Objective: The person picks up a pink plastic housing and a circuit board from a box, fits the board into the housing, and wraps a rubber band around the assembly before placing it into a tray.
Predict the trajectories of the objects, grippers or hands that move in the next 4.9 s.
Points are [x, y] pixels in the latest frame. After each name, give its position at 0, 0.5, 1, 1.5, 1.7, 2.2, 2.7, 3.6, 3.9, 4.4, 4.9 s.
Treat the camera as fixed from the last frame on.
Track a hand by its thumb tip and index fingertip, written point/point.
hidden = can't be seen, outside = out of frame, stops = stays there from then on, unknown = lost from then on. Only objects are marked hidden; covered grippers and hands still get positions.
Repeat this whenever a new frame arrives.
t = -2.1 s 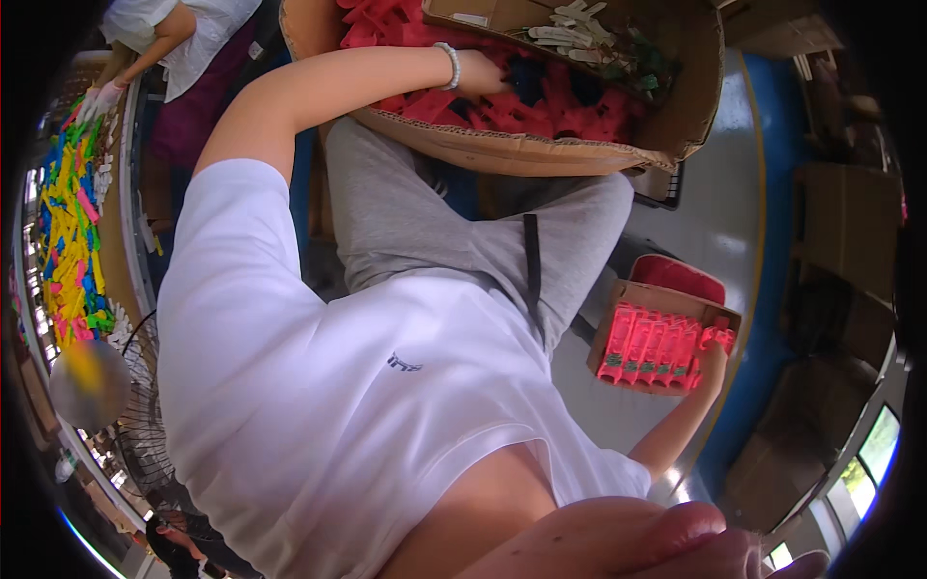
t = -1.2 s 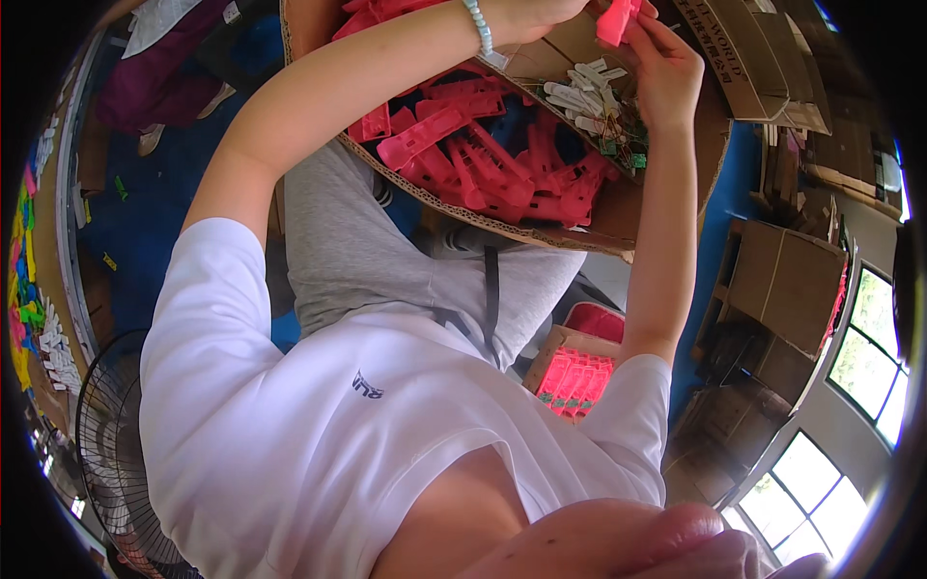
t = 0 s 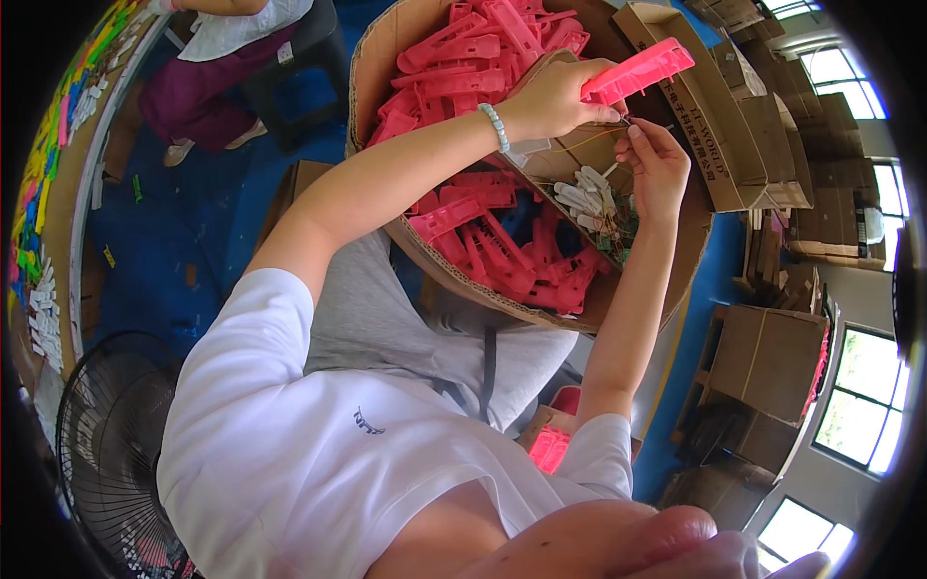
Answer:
pink plastic housing: [630, 75] [640, 86] [650, 113] [652, 121] [653, 126] [632, 94] [632, 154] [654, 164] [668, 185] [697, 228] [644, 446]
green circuit board with wires: [629, 123] [657, 135] [634, 132] [635, 137] [637, 142] [629, 106] [630, 170] [642, 176] [652, 200] [636, 350] [606, 457]
left hand: [621, 118]/[628, 92] [615, 100]/[617, 92] [609, 97]/[621, 91] [609, 107]/[622, 96] [611, 109]/[623, 100] [602, 73]/[610, 51] [613, 121]/[617, 139] [624, 123]/[629, 152] [643, 143]/[646, 176] [641, 168]/[628, 145] [605, 398]/[627, 366]
right hand: [633, 129]/[629, 119] [646, 130]/[642, 125] [624, 123]/[626, 121] [623, 125]/[628, 114] [626, 126]/[633, 114] [582, 158]/[579, 135] [672, 144]/[681, 142] [665, 140]/[674, 123] [657, 141]/[660, 125] [673, 176]/[671, 156] [632, 422]/[644, 406]

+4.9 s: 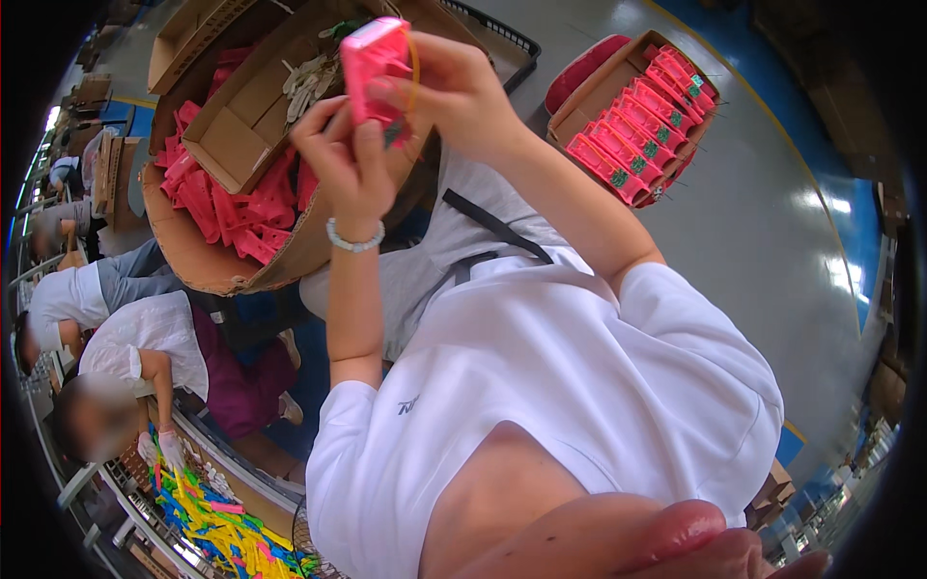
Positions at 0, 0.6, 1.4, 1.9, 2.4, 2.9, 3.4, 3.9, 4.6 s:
pink plastic housing: [377, 80] [666, 86] [634, 74] [541, 85] hidden hidden hidden hidden hidden
green circuit board with wires: [391, 132] [680, 107] [640, 75] [563, 105] hidden hidden hidden hidden hidden
pink plastic housing: hidden hidden hidden [322, 134] [218, 106] [182, 128] [162, 160] [185, 156] [180, 130]
green circuit board with wires: hidden hidden hidden hidden hidden [206, 86] [188, 120] [206, 141] [195, 138]
left hand: [369, 117]/[333, 97] [440, 166]/[441, 145] [318, 170]/[312, 147] [316, 161]/[304, 133] [205, 84]/[191, 87] [199, 113]/[179, 116] [177, 140]/[155, 150] [152, 172]/[167, 143] [179, 144]/[164, 134]
right hand: [380, 87]/[369, 70] [671, 81]/[670, 75] [598, 21]/[595, 13] [339, 20]/[342, 16] [371, 19]/[372, 17] [204, 70]/[198, 76] [187, 109]/[183, 109] [202, 130]/[201, 131] [197, 123]/[196, 120]

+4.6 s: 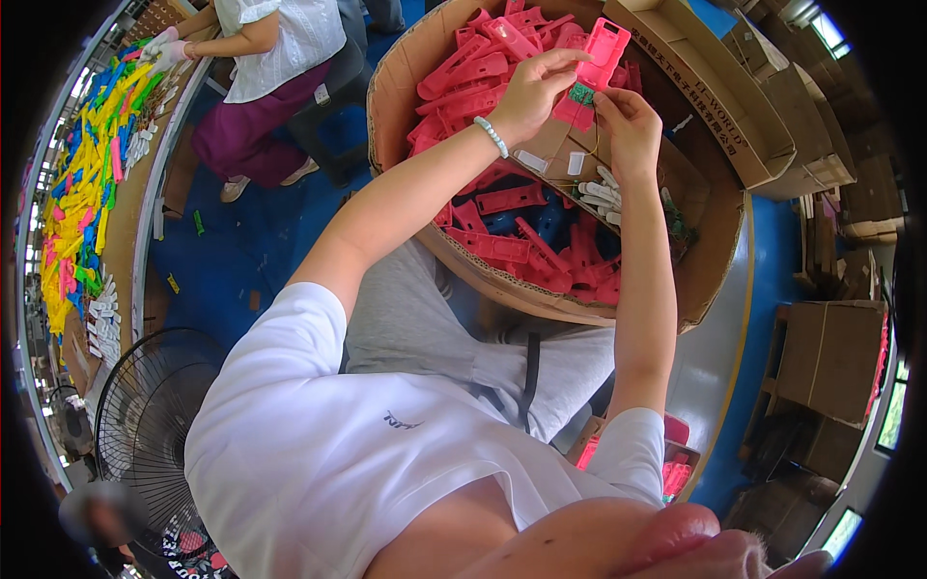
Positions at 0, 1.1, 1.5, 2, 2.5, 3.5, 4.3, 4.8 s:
pink plastic housing: [592, 74] [580, 63] [538, 46] [594, 107] [605, 123] [663, 242] [650, 459] [624, 428]
green circuit board with wires: [581, 94] [579, 77] [547, 59] [581, 123] [592, 139] [625, 267] [640, 453] [618, 427]
left hand: [578, 76]/[592, 53] [577, 51]/[589, 32] [538, 32]/[543, 21] [595, 84]/[610, 90] [608, 98]/[627, 105] [654, 224]/[642, 190] [587, 402]/[602, 383] [543, 349]/[571, 347]
right hand: [599, 95]/[599, 90] [610, 101]/[597, 93] [569, 142]/[579, 99] [652, 94]/[660, 83] [657, 91]/[657, 86] [688, 237]/[688, 200] [664, 463]/[679, 465] [641, 447]/[662, 434]

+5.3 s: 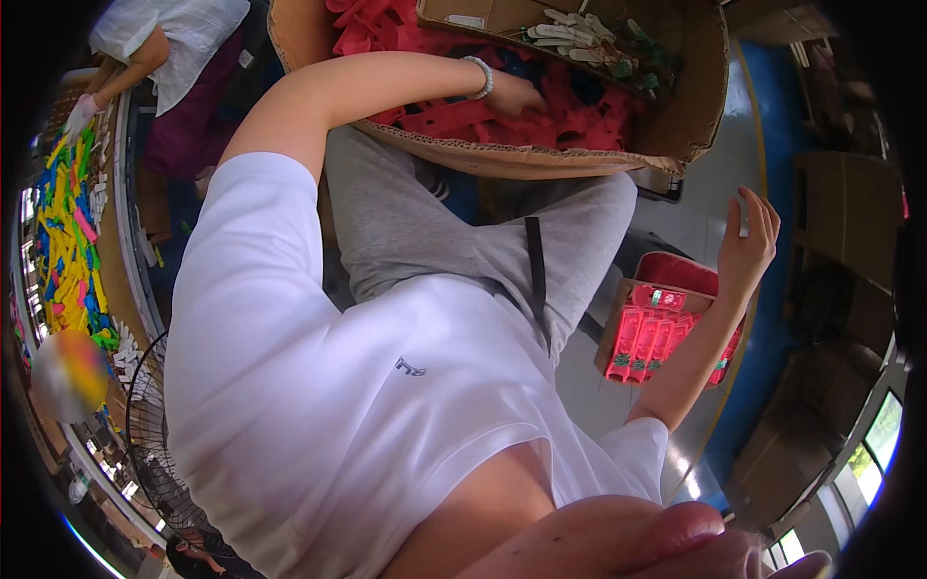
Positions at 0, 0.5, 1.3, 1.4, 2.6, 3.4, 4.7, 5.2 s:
left hand: [516, 118]/[540, 110] [512, 123]/[530, 110] outside outside outside outside outside outside
right hand: [739, 203]/[746, 190] [626, 71]/[631, 59] outside outside outside outside outside outside

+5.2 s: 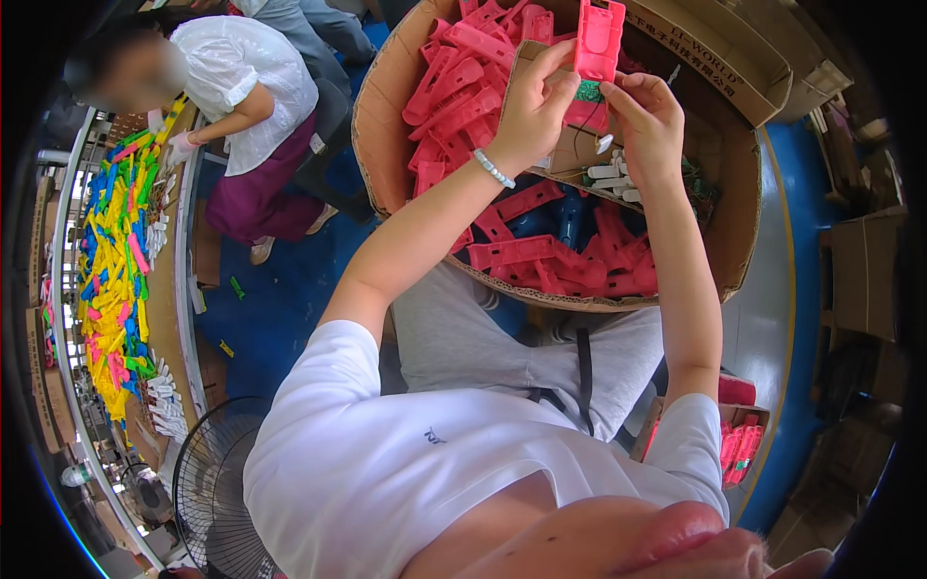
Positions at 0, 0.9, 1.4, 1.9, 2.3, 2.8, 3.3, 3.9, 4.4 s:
pink plastic housing: [595, 67] [568, 49] [550, 48] [583, 79] [601, 106] [610, 116] [713, 433] [691, 333] [675, 347]
green circuit board with wires: [588, 91] [568, 57] [558, 66] [577, 104] [589, 132] [598, 145] [628, 232] [652, 369] [640, 376]
left hand: [581, 76]/[578, 42] [547, 41]/[558, 12] [544, 49]/[548, 20] [575, 77]/[587, 60] [602, 108]/[614, 86] [614, 113]/[619, 100] [653, 444]/[712, 388] [686, 376]/[714, 367] [662, 371]/[665, 340]
right hand: [610, 85]/[617, 79] [602, 115]/[588, 106] [606, 108]/[597, 100] [661, 77]/[670, 68] [658, 83]/[657, 70] [659, 83]/[655, 64] [693, 168]/[686, 154] [749, 298]/[759, 285] [693, 371]/[712, 344]

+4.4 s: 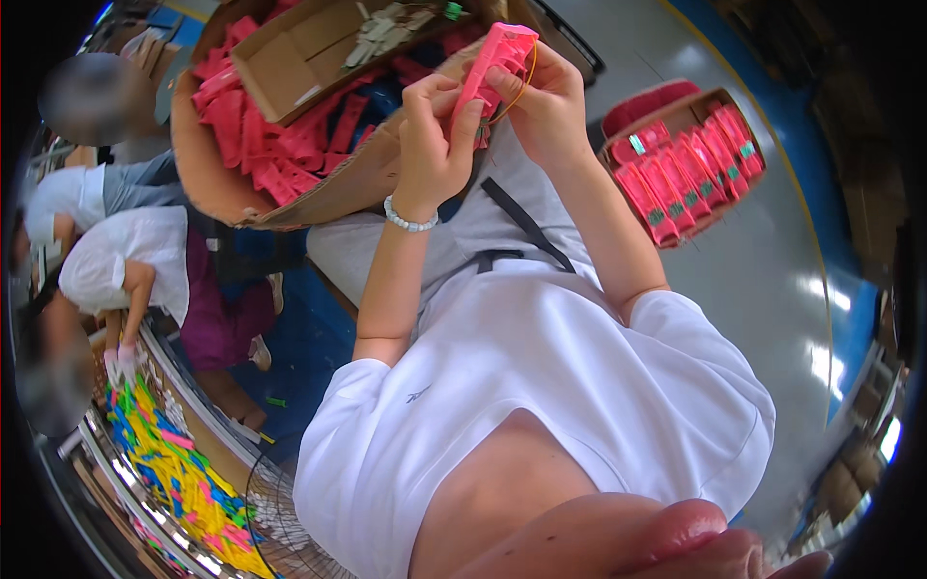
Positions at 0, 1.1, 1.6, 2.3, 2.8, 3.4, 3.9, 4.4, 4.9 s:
pink plastic housing: [490, 84] [669, 134] [669, 134] [669, 134] [669, 134] hidden hidden hidden hidden
green circuit board with wires: [481, 130] [667, 134] [667, 134] [667, 134] hidden hidden hidden hidden hidden
green circuit board with wires: hidden hidden hidden [309, 32] [250, 56] [225, 95] [239, 59] [286, 43] [298, 56]
left hand: [478, 103]/[453, 84] [343, 50]/[354, 41] [360, 67]/[368, 57] [292, 20]/[313, 2] [256, 63]/[241, 49] [226, 115]/[216, 107] [247, 86]/[242, 79] [260, 167]/[268, 164] [261, 187]/[268, 188]
right hand: [494, 73]/[489, 43] outside [376, 13]/outside [318, 6]/outside [266, 46]/[248, 39] [247, 85]/[232, 78] [247, 41]/[239, 35] [292, 31]/[285, 35] [304, 42]/[297, 46]

